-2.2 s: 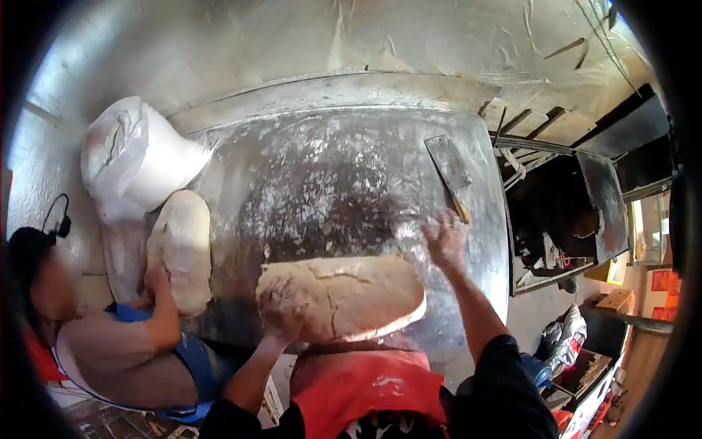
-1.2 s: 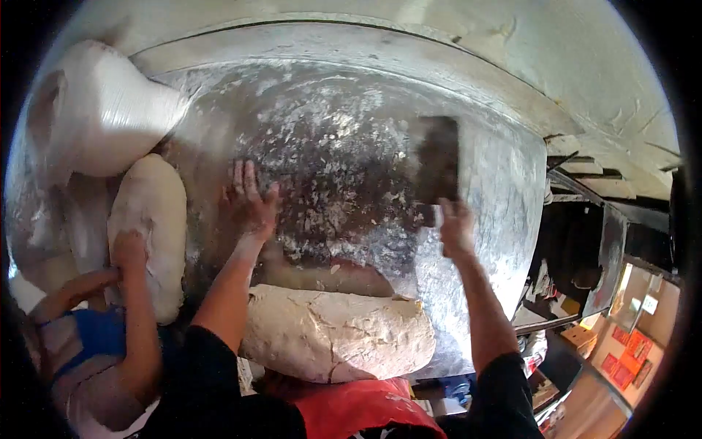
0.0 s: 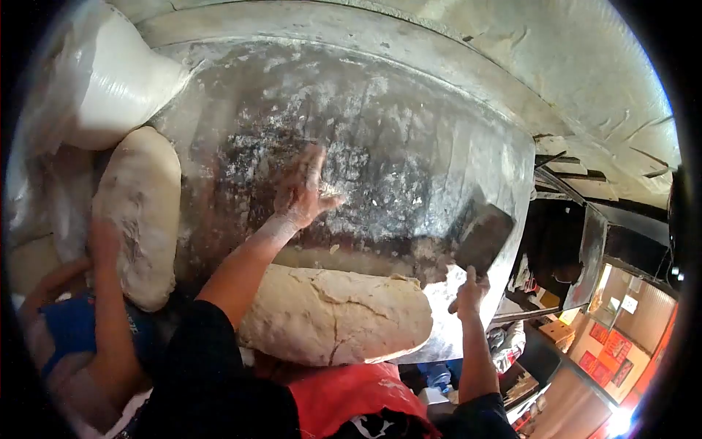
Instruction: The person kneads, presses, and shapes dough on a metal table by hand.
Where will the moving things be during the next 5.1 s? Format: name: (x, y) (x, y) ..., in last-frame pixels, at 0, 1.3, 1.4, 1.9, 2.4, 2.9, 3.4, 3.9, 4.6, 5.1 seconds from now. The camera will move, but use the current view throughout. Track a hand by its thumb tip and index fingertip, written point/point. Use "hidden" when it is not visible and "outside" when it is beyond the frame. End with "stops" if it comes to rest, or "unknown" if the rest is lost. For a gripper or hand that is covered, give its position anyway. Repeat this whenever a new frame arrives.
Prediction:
large rough lump of dough: (335, 315) (335, 315) (335, 315) (335, 315) (328, 308) (396, 240) (394, 241) (398, 242) (389, 254) (393, 243)
cleaver with wooden handle: (483, 244) (469, 205) (484, 221) (487, 245) (485, 244) (485, 244) (483, 238) (490, 234) (459, 282) (518, 277)
left hand: (338, 200)/(320, 150) (224, 243)/(229, 220) (214, 273)/(219, 256) (236, 337)/(251, 325) (242, 328)/(266, 301) (406, 186)/(379, 154) (302, 266)/(285, 240) (402, 289)/(403, 245) (455, 244)/(436, 202) (431, 253)/(446, 211)
right hand: (471, 265)/(472, 268) (460, 228)/(458, 237) (477, 240)/(476, 248) (463, 264)/(476, 253) (339, 293)/(340, 259) (446, 241)/(429, 230) (462, 266)/(480, 259) (472, 269)/(483, 261) (436, 330)/(440, 322) (504, 288)/(500, 290)

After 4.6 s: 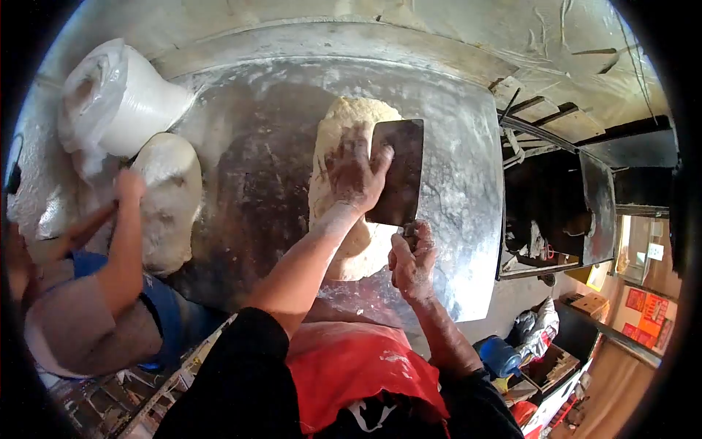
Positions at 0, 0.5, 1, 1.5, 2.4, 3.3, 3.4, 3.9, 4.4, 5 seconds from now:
cleaver with wooden handle: (397, 178) (506, 213) (498, 167) (485, 210) (461, 308) (385, 308) (419, 305) (389, 310) (437, 289) (449, 276)
left hand: (388, 151)/(363, 125) (383, 177)/(382, 136) (379, 177)/(380, 136) (379, 172)/(383, 135) (364, 220)/(367, 181) stops
right hand: (397, 238)/(400, 230) (493, 228)/(491, 232) (486, 180)/(481, 184) (471, 230)/(469, 236) (443, 325)/(445, 322) (372, 338)/(377, 336) (406, 331)/(408, 331) (387, 342)/(392, 336) (430, 316)/(436, 314) (443, 304)/(440, 305)

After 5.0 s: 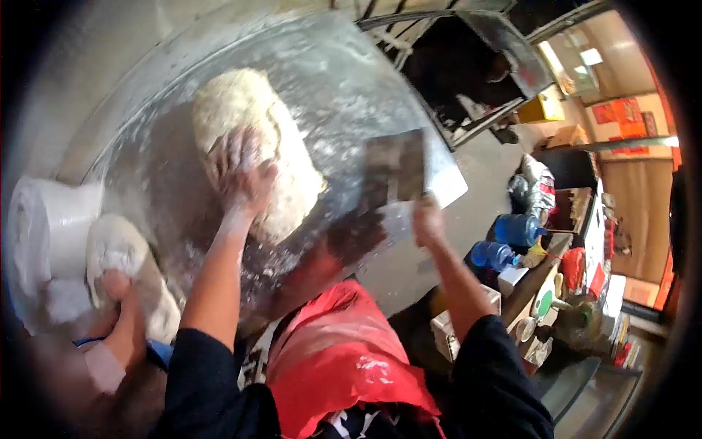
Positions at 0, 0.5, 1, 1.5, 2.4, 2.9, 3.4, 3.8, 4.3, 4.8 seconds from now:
cleaver with wooden handle: (396, 169) (396, 201) (377, 182) (358, 156) (370, 158) (370, 152) (375, 162) (357, 127) (364, 143) (369, 131)
left hand: (269, 165)/(252, 131) (290, 205)/(272, 171) (304, 286)/(299, 253) (238, 272)/(203, 275) (161, 296)/(138, 300) (258, 185)/(251, 166) (213, 240)/(210, 218) (270, 325)/(266, 319) (264, 304)/(278, 291) (289, 336)/(287, 327)
right hand: (411, 199)/(411, 203) (415, 231)/(406, 238) (389, 212)/(397, 221) (402, 189)/(398, 171) (407, 194)/(402, 180) (407, 194)/(403, 180) (413, 198)/(414, 190) (371, 162)/(375, 146) (362, 196)/(360, 177) (404, 173)/(413, 152)

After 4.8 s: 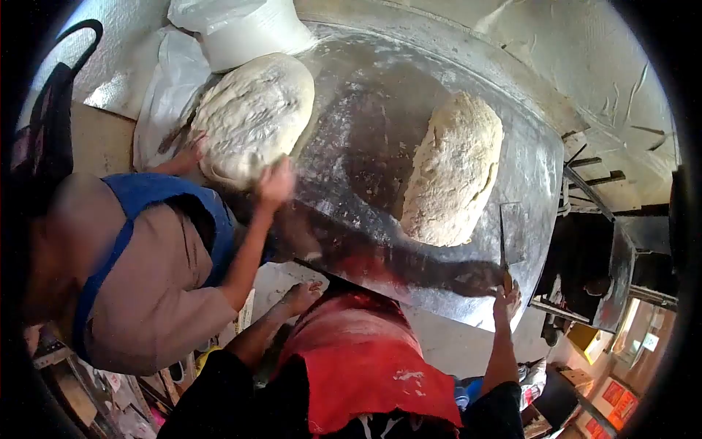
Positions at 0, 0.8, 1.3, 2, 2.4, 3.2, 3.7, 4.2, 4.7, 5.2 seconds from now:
large rough lump of dough: (453, 170) (453, 170) (454, 166) (458, 171) (460, 155) (455, 165) (456, 164) (462, 149) (459, 154) (455, 164)
left hand: (319, 292)/(321, 285) (398, 230)/(376, 198) (437, 205)/(413, 167) (439, 193)/(427, 153) (468, 179)/(474, 159) (456, 199)/(460, 168) (447, 203)/(450, 181) (485, 141)/(486, 115) (473, 173)/(477, 149) (457, 206)/(460, 183)
right hand: (500, 286)/(516, 281) (490, 256)/(501, 246) (464, 214)/(470, 205) (479, 196)/(505, 189) (458, 142)/(467, 124) (449, 171)/(452, 153) (447, 180)/(447, 163) (479, 109)/(484, 95) (469, 147)/(476, 129) (457, 185)/(466, 164)

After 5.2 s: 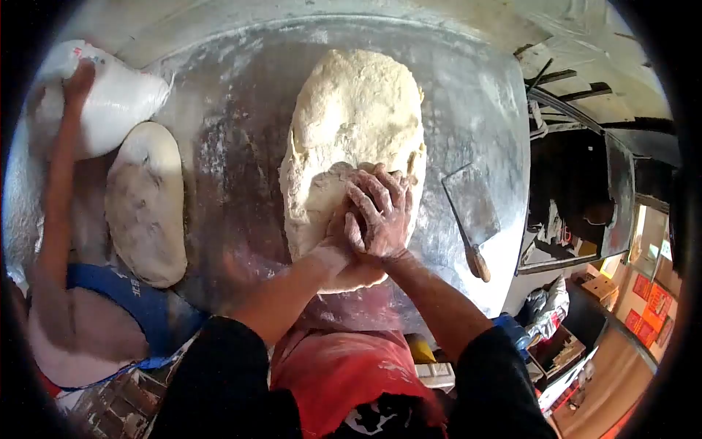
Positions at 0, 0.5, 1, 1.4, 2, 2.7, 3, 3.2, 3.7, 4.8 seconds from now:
large rough lump of dough: (353, 170) (351, 175) (352, 163) (349, 157) (339, 152) (334, 175) (335, 176) (337, 178) (344, 127) (353, 156)
left hand: (374, 222)/(370, 188) (367, 245)/(362, 215) (317, 129)/(285, 109) (324, 80)/(293, 62) (331, 162)/(313, 125) (328, 215)/(313, 179) (337, 243)/(317, 208) (334, 234)/(316, 200) (371, 92)/(367, 77) (384, 188)/(384, 169)
right hand: (349, 219)/(352, 185) (338, 249)/(335, 217) (366, 157)/(423, 133) (372, 109)/(415, 85) (371, 156)/(400, 124) (351, 208)/(365, 173) (347, 225)/(365, 192) (347, 221)/(365, 186) (334, 73)/(335, 57) (368, 159)/(370, 152)

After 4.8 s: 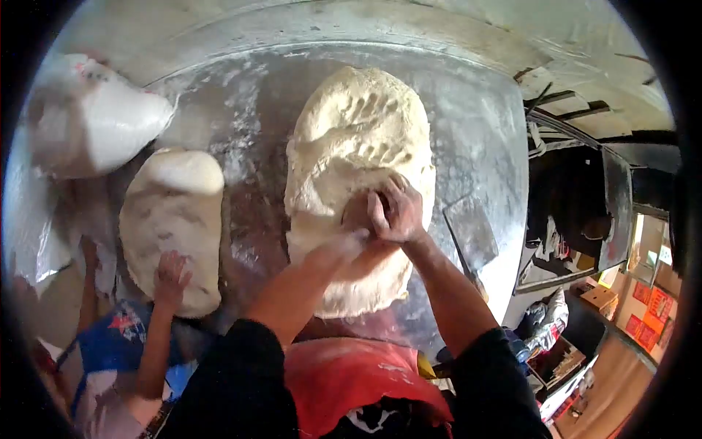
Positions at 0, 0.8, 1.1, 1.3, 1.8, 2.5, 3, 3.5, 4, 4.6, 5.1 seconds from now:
large rough lump of dough: (359, 190) (345, 197) (344, 197) (344, 180) (348, 175) (360, 172) (369, 187) (383, 206) (372, 200) (351, 201) (347, 187)
left hand: (388, 219)/(388, 200) (350, 235)/(342, 210) (315, 172)/(323, 167) (337, 160)/(343, 151) (399, 151)/(398, 137) (415, 178)/(414, 171) (394, 235)/(395, 218) (366, 252)/(369, 233) (356, 283)/(360, 263) (340, 242)/(337, 219) (359, 193)/(358, 171)
right hand: (374, 196)/(377, 189) (307, 218)/(308, 211) (304, 199)/(305, 184) (297, 147)/(293, 131) (365, 102)/(368, 96) (397, 161)/(395, 146) (385, 221)/(386, 207) (354, 274)/(366, 265) (317, 300)/(313, 278) (300, 248)/(294, 226) (323, 192)/(319, 164)

